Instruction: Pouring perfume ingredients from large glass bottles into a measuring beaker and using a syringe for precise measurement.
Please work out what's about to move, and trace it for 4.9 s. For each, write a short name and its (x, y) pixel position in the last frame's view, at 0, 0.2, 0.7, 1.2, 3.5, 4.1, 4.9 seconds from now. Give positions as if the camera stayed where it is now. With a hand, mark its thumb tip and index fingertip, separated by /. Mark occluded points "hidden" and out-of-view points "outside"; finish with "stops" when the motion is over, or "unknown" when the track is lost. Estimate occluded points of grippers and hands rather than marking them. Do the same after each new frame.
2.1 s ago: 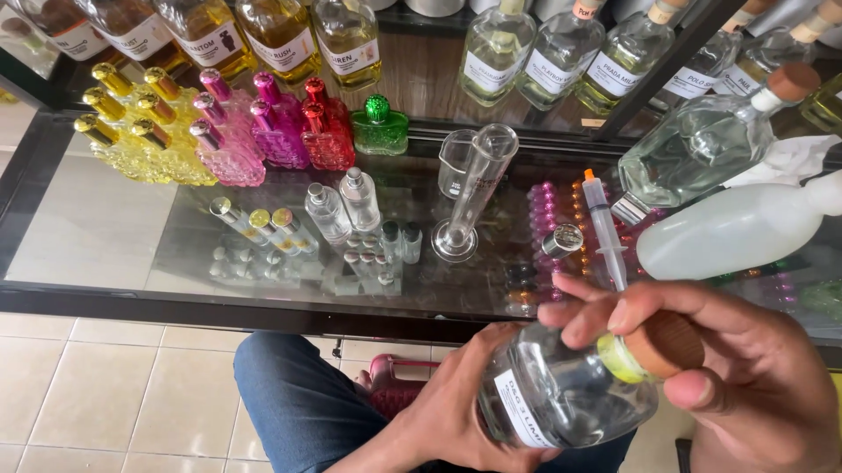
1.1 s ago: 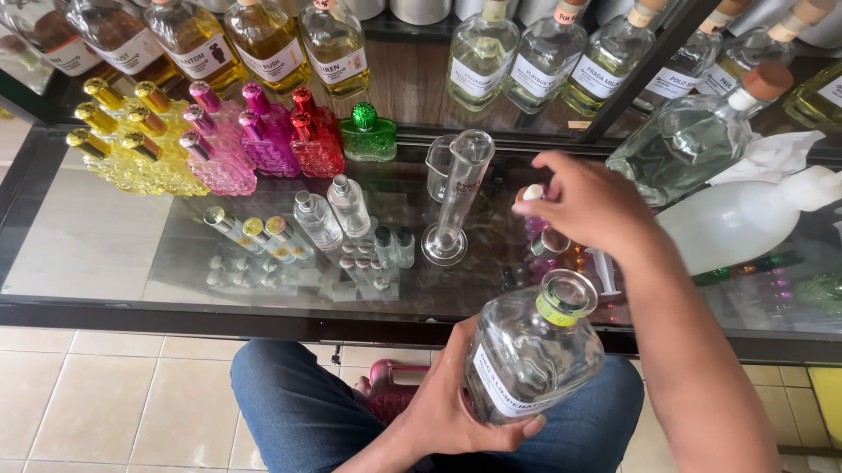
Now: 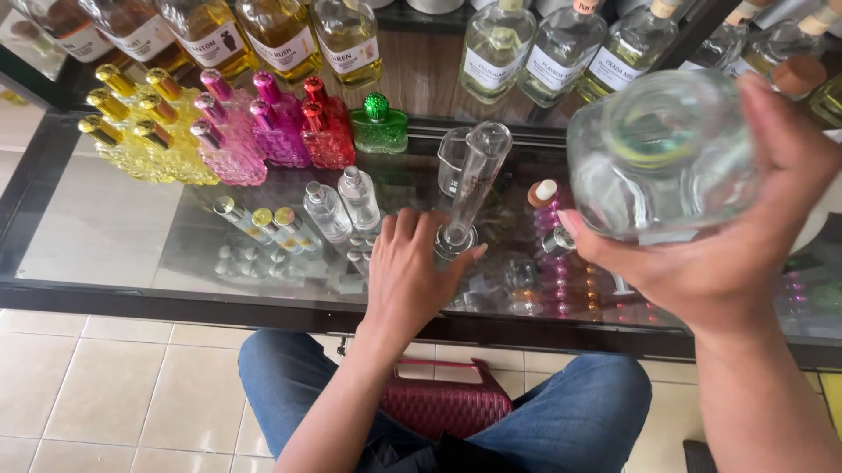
large clear glass bottle with yellow-green neck band: (662, 158) (625, 143) (600, 138) (607, 129) (618, 101) stops
right hand: (574, 219)/(758, 103) (558, 202)/(705, 82) (566, 181)/(648, 80) (580, 169)/(640, 69) (629, 134)/(622, 39) (616, 116)/(621, 36) (591, 102)/(613, 30)

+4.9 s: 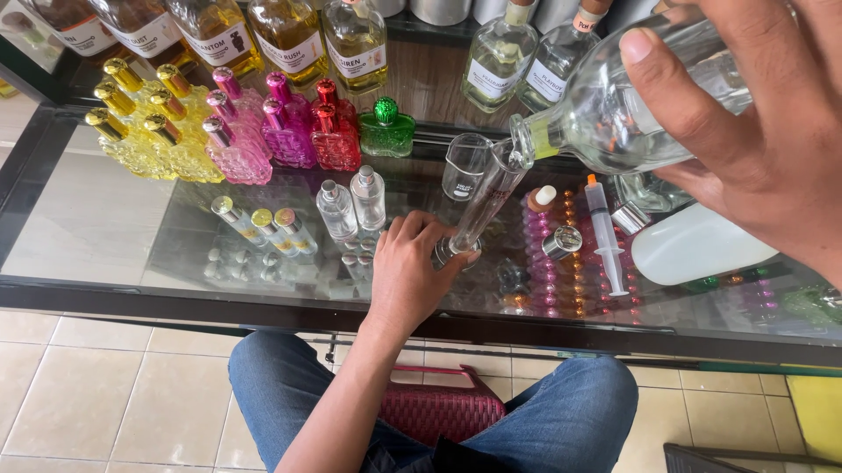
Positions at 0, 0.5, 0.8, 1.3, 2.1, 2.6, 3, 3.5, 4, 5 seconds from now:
large clear glass bottle with yellow-green neck band: (634, 105) (632, 106) (632, 105) (631, 105) (634, 105) (633, 105) (633, 105) (633, 106) (630, 112) (610, 153)
right hand: (608, 106)/(644, 37) (625, 95)/(639, 38) (649, 106)/(636, 41) (638, 108)/(641, 40) (643, 103)/(640, 43) (642, 119)/(639, 45) (653, 126)/(636, 45) (649, 132)/(637, 46) (613, 130)/(645, 49) (555, 209)/(653, 102)

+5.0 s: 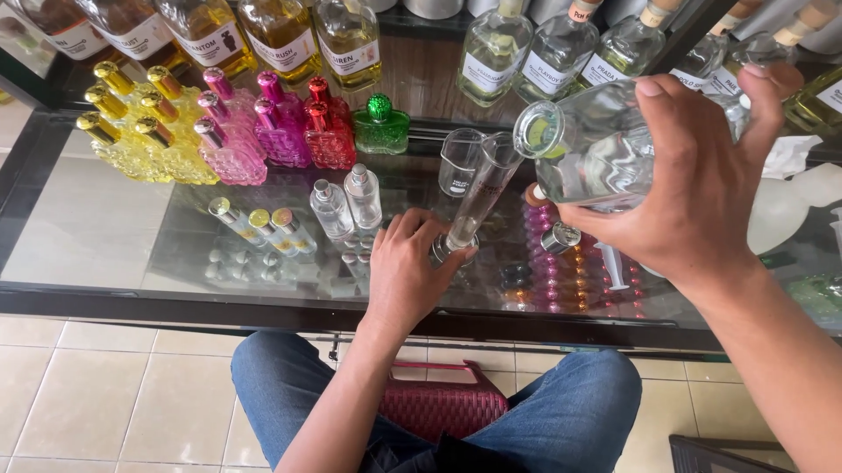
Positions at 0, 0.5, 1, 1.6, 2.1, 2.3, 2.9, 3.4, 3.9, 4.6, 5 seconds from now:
large clear glass bottle with yellow-green neck band: (605, 145) (595, 98) (571, 117) (573, 134) stops
wooden bottle stopper: (535, 194) (535, 194) (535, 194) (535, 194) (535, 194) (524, 218) (643, 44) (641, 49) (630, 59) (619, 69) (619, 69)
tall glass measuring cylinder: (479, 196) (478, 196) (480, 198) (479, 197) (478, 199) (479, 202) (477, 200) (475, 202) (472, 206) (505, 223) (727, 160)
left hand: (472, 252)/(446, 231) (473, 253)/(446, 231) (474, 252)/(448, 231) (475, 251)/(448, 231) (471, 252)/(446, 234) (470, 255)/(446, 235) (473, 252)/(447, 231) (472, 252)/(447, 231) (473, 252)/(447, 235) (478, 271)/(468, 249) (506, 197)/(460, 124)
right hand: (552, 203)/(648, 91) (542, 144)/(638, 40) (530, 156)/(602, 75) (554, 166)/(623, 103) (531, 230)/(521, 211) (522, 248)/(518, 239) (613, 50)/(644, 42) (601, 42)/(647, 51) (606, 24)/(628, 48) (471, 258)/(506, 196) (627, 193)/(756, 161)

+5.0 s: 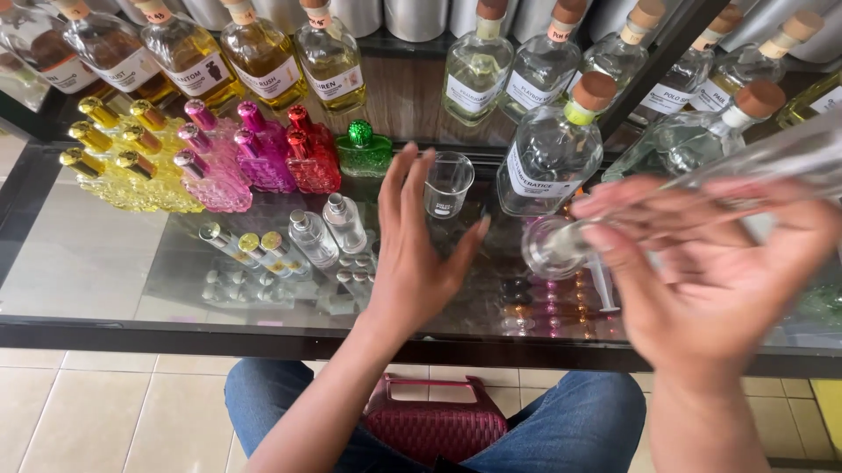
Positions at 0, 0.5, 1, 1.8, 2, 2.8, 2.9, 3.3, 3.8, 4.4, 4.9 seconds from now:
tall glass measuring cylinder: (691, 194) (575, 193) (539, 217) (550, 219) (551, 219) (562, 202) (563, 202) (556, 200) (550, 198) stops
small glass beaker: (447, 184) (446, 228) (438, 255) stops
left hand: (483, 224)/(431, 153) (471, 251)/(440, 213) (462, 284)/(432, 222) (457, 279)/(428, 215) (455, 277)/(428, 219) stops
right hand: (595, 225)/(718, 198) (553, 207)/(572, 174) (526, 217)/(513, 205) (550, 228)/(513, 207) (561, 229)/(512, 204) (591, 233)/(512, 199) (584, 232)/(507, 197) (570, 223)/(496, 194) (562, 218)/(489, 198) (556, 216)/(485, 197) (564, 222)/(490, 197)

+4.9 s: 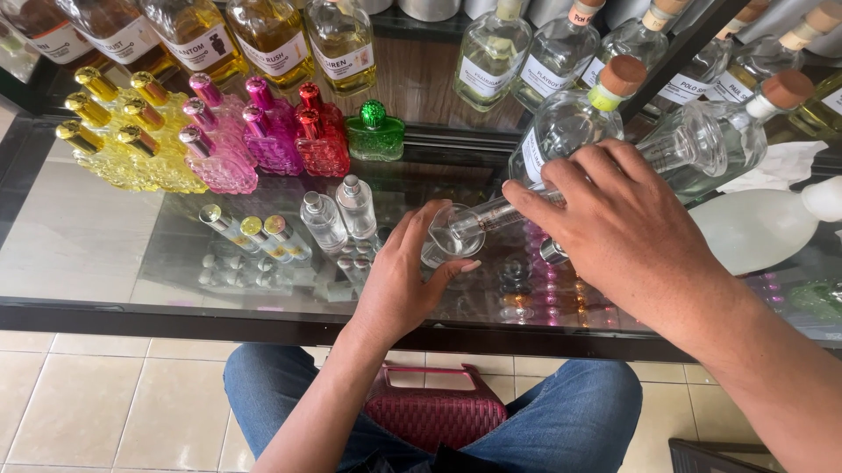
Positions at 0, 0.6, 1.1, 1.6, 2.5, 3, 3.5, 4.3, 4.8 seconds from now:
tall glass measuring cylinder: (574, 185) (574, 193) (567, 202) (569, 201) (543, 172) (492, 109) stops
small glass beaker: (453, 234) (455, 235) (452, 235) (448, 230) (454, 230) (452, 237) (459, 240) (478, 237) (477, 233)
plastic syringe with orange tip: hidden hidden hidden hidden (631, 245) (631, 245) (621, 233) (617, 224) (622, 279)
left hand: (471, 263)/(447, 206) (474, 264)/(449, 207) (466, 260)/(445, 207) (468, 256)/(440, 201) (481, 255)/(430, 180) (476, 260)/(438, 190) (478, 265)/(450, 195) (512, 273)/(515, 212) (511, 263)/(509, 205)
right hand: (588, 207)/(513, 181) (602, 214)/(521, 187) (603, 228)/(525, 189) (596, 219)/(538, 186) (523, 184)/(560, 140) (474, 127)/(505, 84) (622, 247)/(628, 225) (621, 262)/(614, 240) (639, 331)/(653, 316)

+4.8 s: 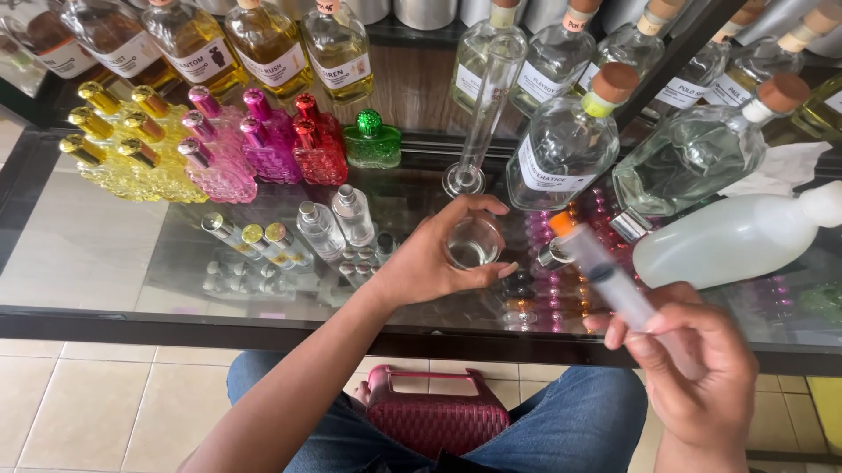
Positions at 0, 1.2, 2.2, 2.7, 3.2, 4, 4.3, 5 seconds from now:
small glass beaker: (472, 243) (469, 247) (472, 248) (476, 248) (476, 251) (475, 270) (479, 274) (471, 289)
plastic syringe with orange tip: (618, 289) (524, 258) (525, 253) (527, 252) (534, 236) (503, 275) (499, 288) hidden
left hand: (506, 273)/(504, 215) (504, 276)/(505, 220) (506, 274)/(509, 219) (508, 273)/(512, 219) (508, 279)/(508, 222) (499, 291)/(502, 268) (503, 295)/(501, 277) (505, 300)/(503, 281)
right hand: (636, 342)/(650, 327) (557, 270)/(572, 272) (558, 253)/(565, 266) (562, 252)/(573, 269) (534, 237)/(560, 212) (507, 298)/(508, 287) (505, 311)/(522, 313) (508, 302)/(516, 316)

